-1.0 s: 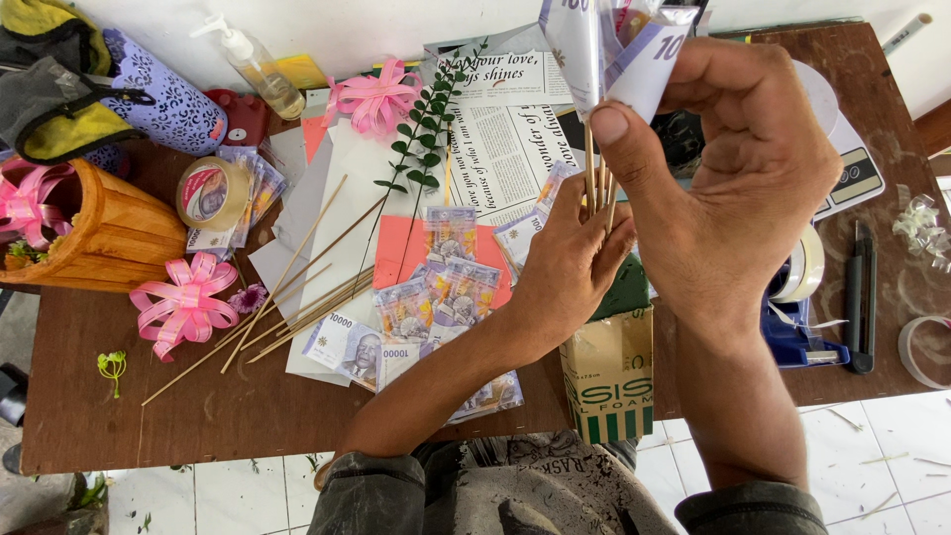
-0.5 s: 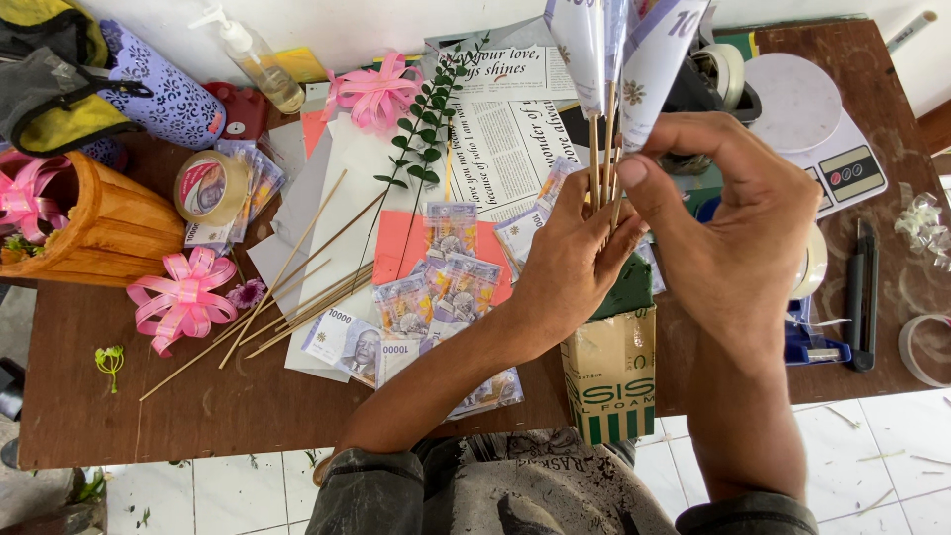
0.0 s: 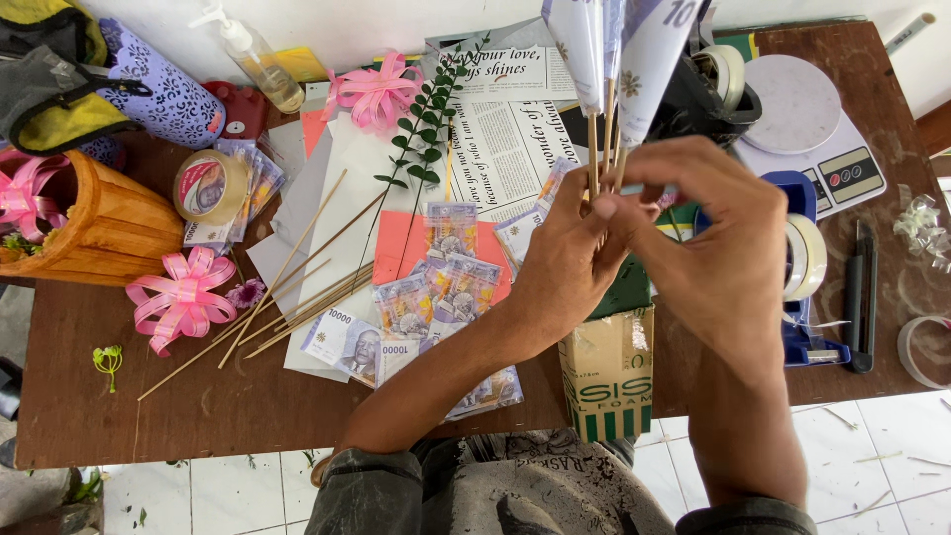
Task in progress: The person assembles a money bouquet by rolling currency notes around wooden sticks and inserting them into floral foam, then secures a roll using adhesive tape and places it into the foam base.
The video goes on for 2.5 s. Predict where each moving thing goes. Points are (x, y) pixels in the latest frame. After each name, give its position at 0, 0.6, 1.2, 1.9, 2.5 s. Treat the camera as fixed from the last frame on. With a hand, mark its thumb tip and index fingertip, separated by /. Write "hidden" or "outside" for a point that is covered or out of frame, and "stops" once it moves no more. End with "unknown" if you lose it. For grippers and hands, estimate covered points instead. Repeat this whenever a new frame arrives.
rolled banknote cone on a wooden stick: (637, 98) (790, 61) (827, 62) (768, 78) (767, 84)
green floral foam block with money bouquet: (606, 339) (581, 270) (583, 260) (589, 267) (589, 268)
left hand: (637, 224)/(635, 203) (631, 211)/(587, 141) (594, 223)/(581, 182) (591, 238)/(582, 200) (591, 241)/(582, 205)
right hand: (602, 194)/(610, 179) (658, 142)/(672, 152) (671, 161)/(695, 151) (652, 176)/(674, 171) (657, 190)/(675, 185)

